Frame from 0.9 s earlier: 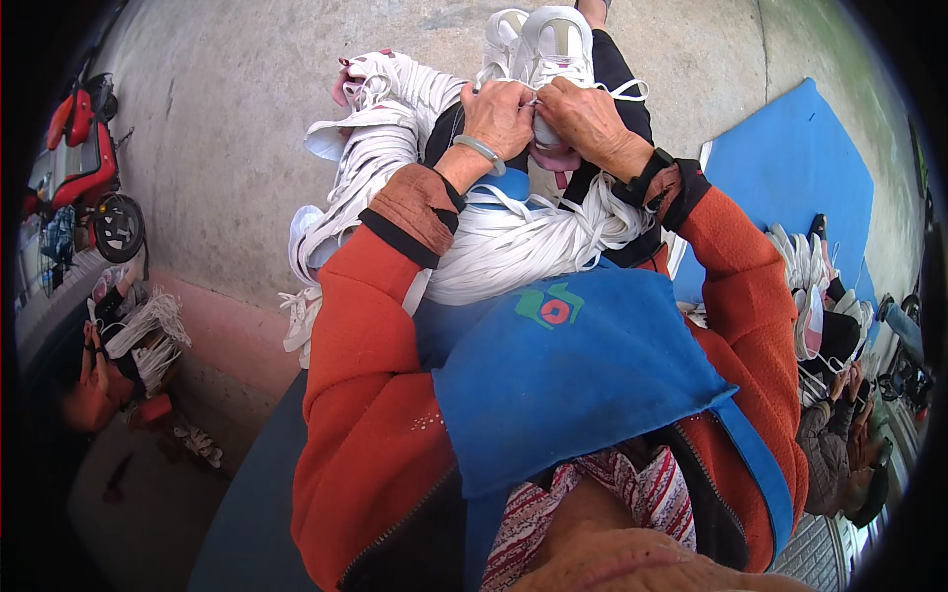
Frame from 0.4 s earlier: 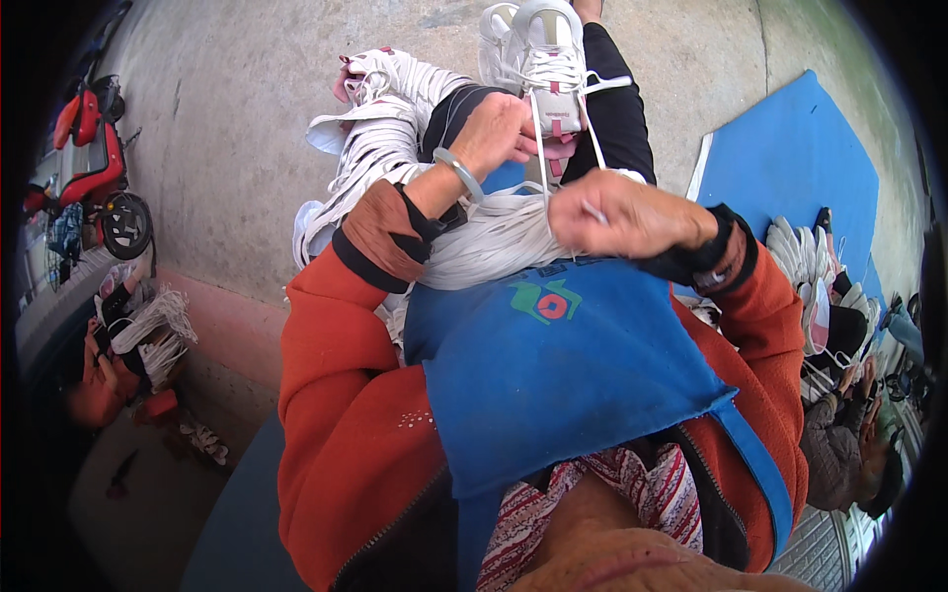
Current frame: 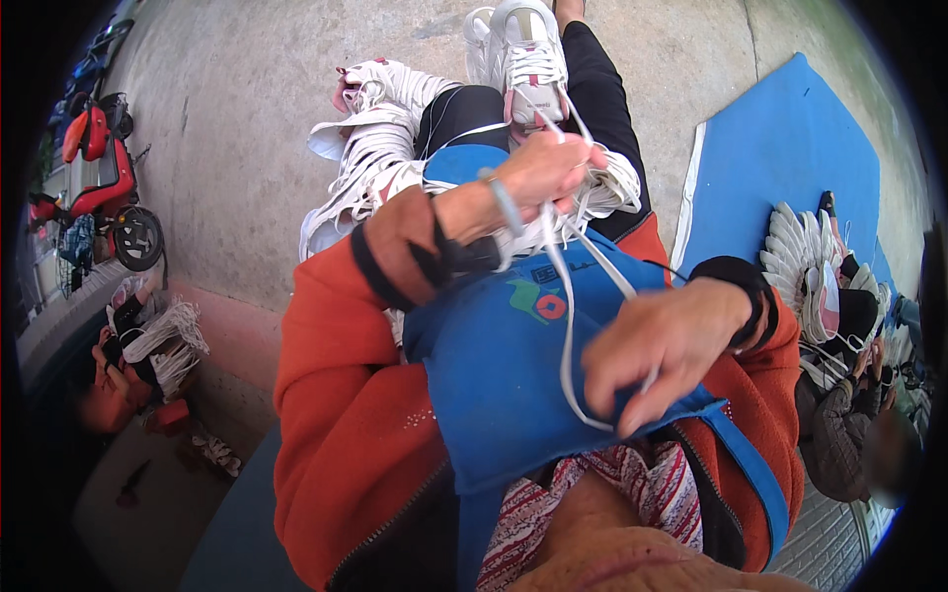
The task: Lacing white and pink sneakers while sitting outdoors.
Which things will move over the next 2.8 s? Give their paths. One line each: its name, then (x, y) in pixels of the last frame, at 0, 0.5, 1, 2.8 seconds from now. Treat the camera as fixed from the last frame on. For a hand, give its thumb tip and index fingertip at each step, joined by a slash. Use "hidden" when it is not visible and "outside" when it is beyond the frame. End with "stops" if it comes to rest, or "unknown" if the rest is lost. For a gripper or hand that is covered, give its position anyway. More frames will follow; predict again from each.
white shoelace: (557, 207) (519, 166) (525, 195) (545, 137)
left hand: (587, 146)/(596, 165) (545, 167)/(543, 197) (543, 224)/(532, 254) (533, 164)/(535, 174)
right hand: (623, 390)/(615, 381) (638, 225)/(638, 213) (587, 89)/(587, 83) (550, 140)/(538, 147)

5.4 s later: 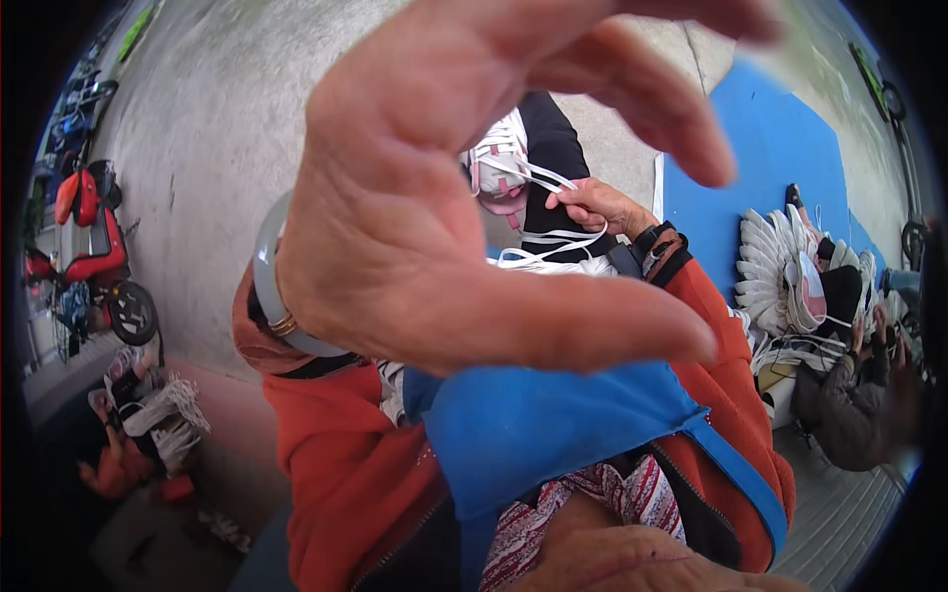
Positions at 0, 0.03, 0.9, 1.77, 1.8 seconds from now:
white shoelace: (554, 184) (553, 184) (547, 191) (544, 209) (541, 210)
left hand: (649, 298)/(680, 86) (649, 287)/(674, 82) (519, 181)/(518, 194) (559, 210)/(569, 232) (558, 213)/(568, 237)
right hand: (563, 194)/(557, 204) (563, 194)/(556, 205) (561, 203)/(552, 215) (523, 176)/(511, 194) (521, 171)/(509, 189)

